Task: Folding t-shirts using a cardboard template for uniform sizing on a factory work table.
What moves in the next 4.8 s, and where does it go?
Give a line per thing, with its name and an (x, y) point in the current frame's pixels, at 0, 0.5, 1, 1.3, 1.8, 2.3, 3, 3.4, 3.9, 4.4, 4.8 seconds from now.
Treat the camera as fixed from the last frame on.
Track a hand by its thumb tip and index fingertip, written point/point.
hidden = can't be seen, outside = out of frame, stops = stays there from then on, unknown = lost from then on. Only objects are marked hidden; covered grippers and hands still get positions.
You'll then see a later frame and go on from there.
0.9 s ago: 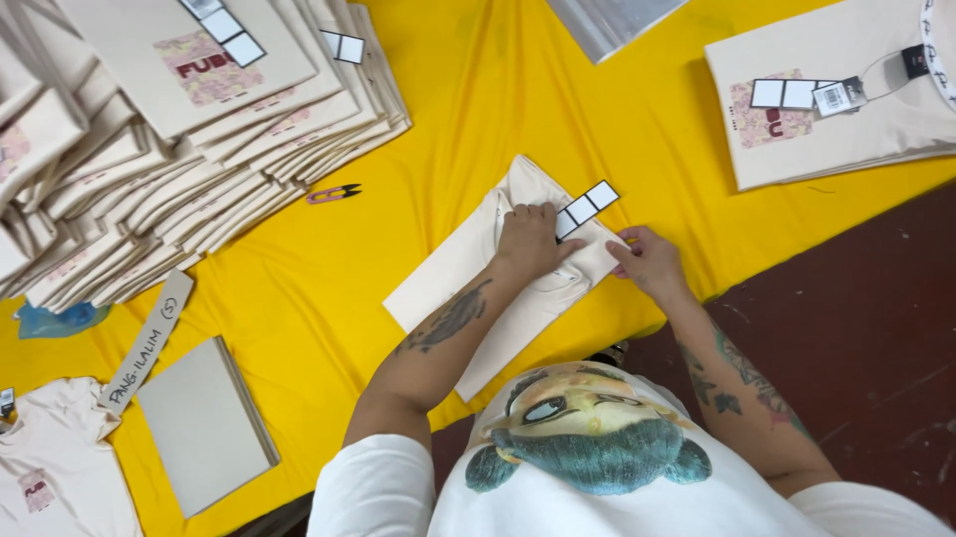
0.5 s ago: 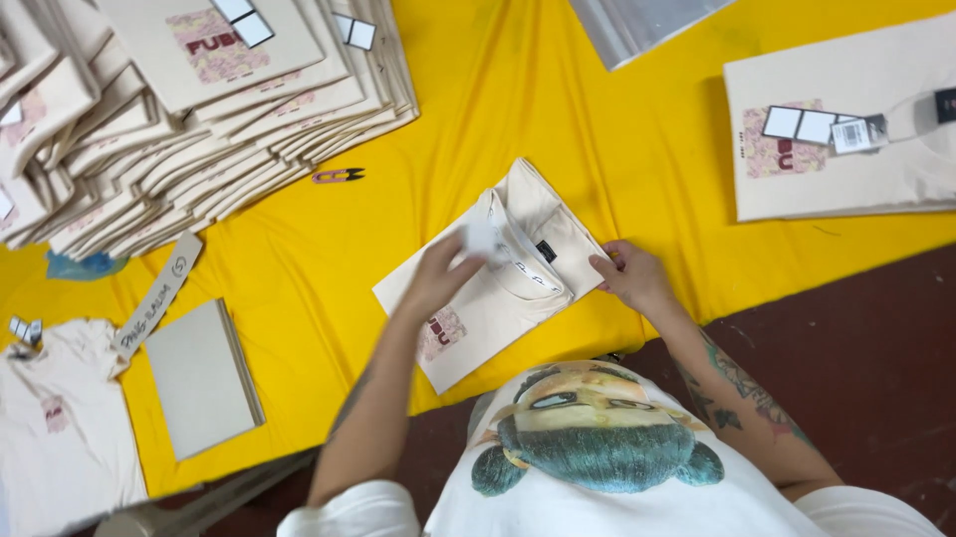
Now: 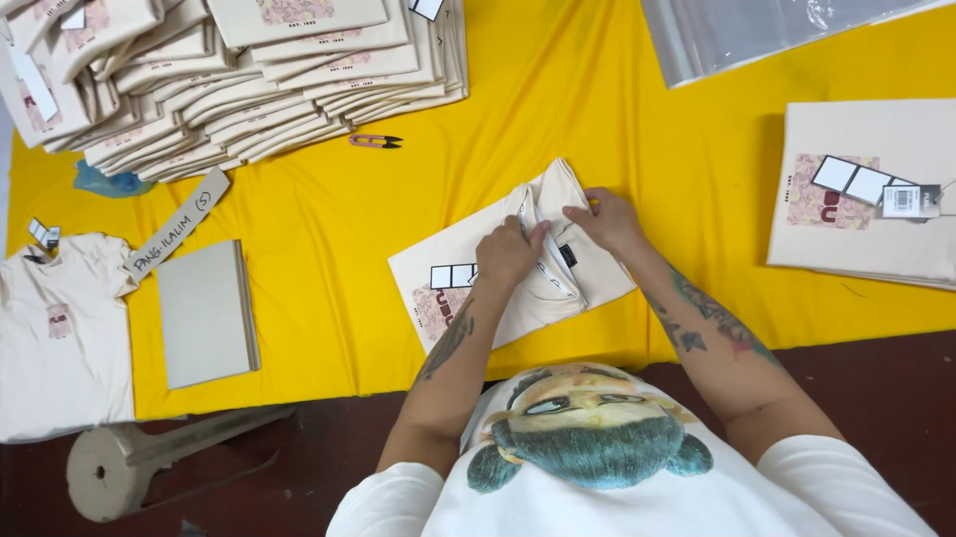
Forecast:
folded cream FUBU t-shirt with tags: (505, 272) (487, 281) (487, 277) (479, 274) (478, 281) (475, 285) (482, 282) (486, 281) (484, 285) (541, 276) (540, 265)
left hand: (543, 220)/(519, 233) (497, 215)/(506, 222) (522, 211)/(517, 201) (545, 282)/(563, 260) (553, 298)/(564, 293) (562, 315)/(573, 313) (537, 192)/(533, 184) (550, 194)/(552, 193) (451, 238)/(435, 225) (503, 348)/(508, 354) (459, 220)/(461, 215)
right hand: (567, 209)/(583, 195) (529, 244)/(512, 221) (531, 235)/(517, 215) (585, 252)/(586, 240) (570, 302)/(562, 297) (556, 312)/(556, 301) (520, 254)/(516, 208) (558, 222)/(549, 206) (565, 312)/(588, 275) (538, 180)/(539, 143) (475, 319)/(480, 276)

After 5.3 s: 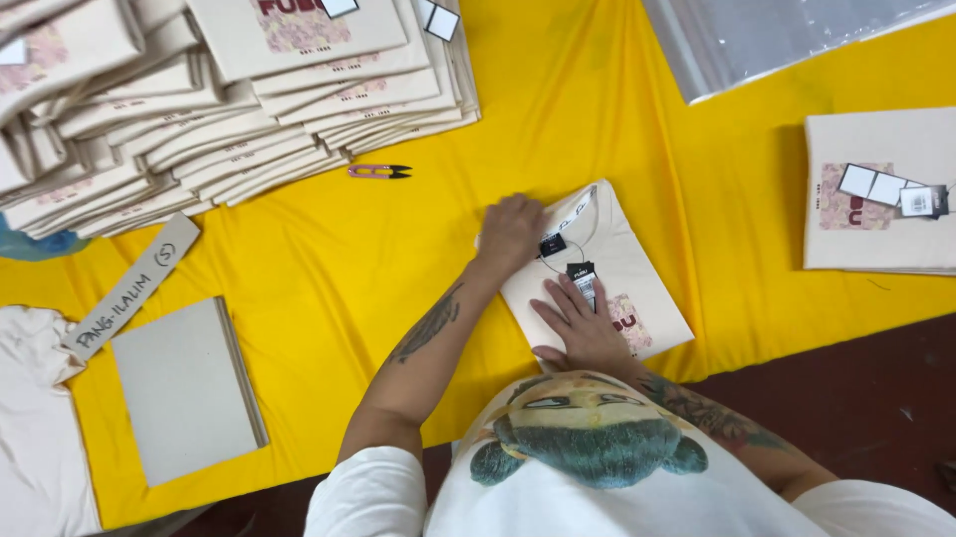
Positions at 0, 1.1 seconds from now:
left hand: (543, 216)/(538, 211) (528, 295)/(507, 270)
right hand: (527, 351)/(529, 301) (608, 292)/(618, 262)

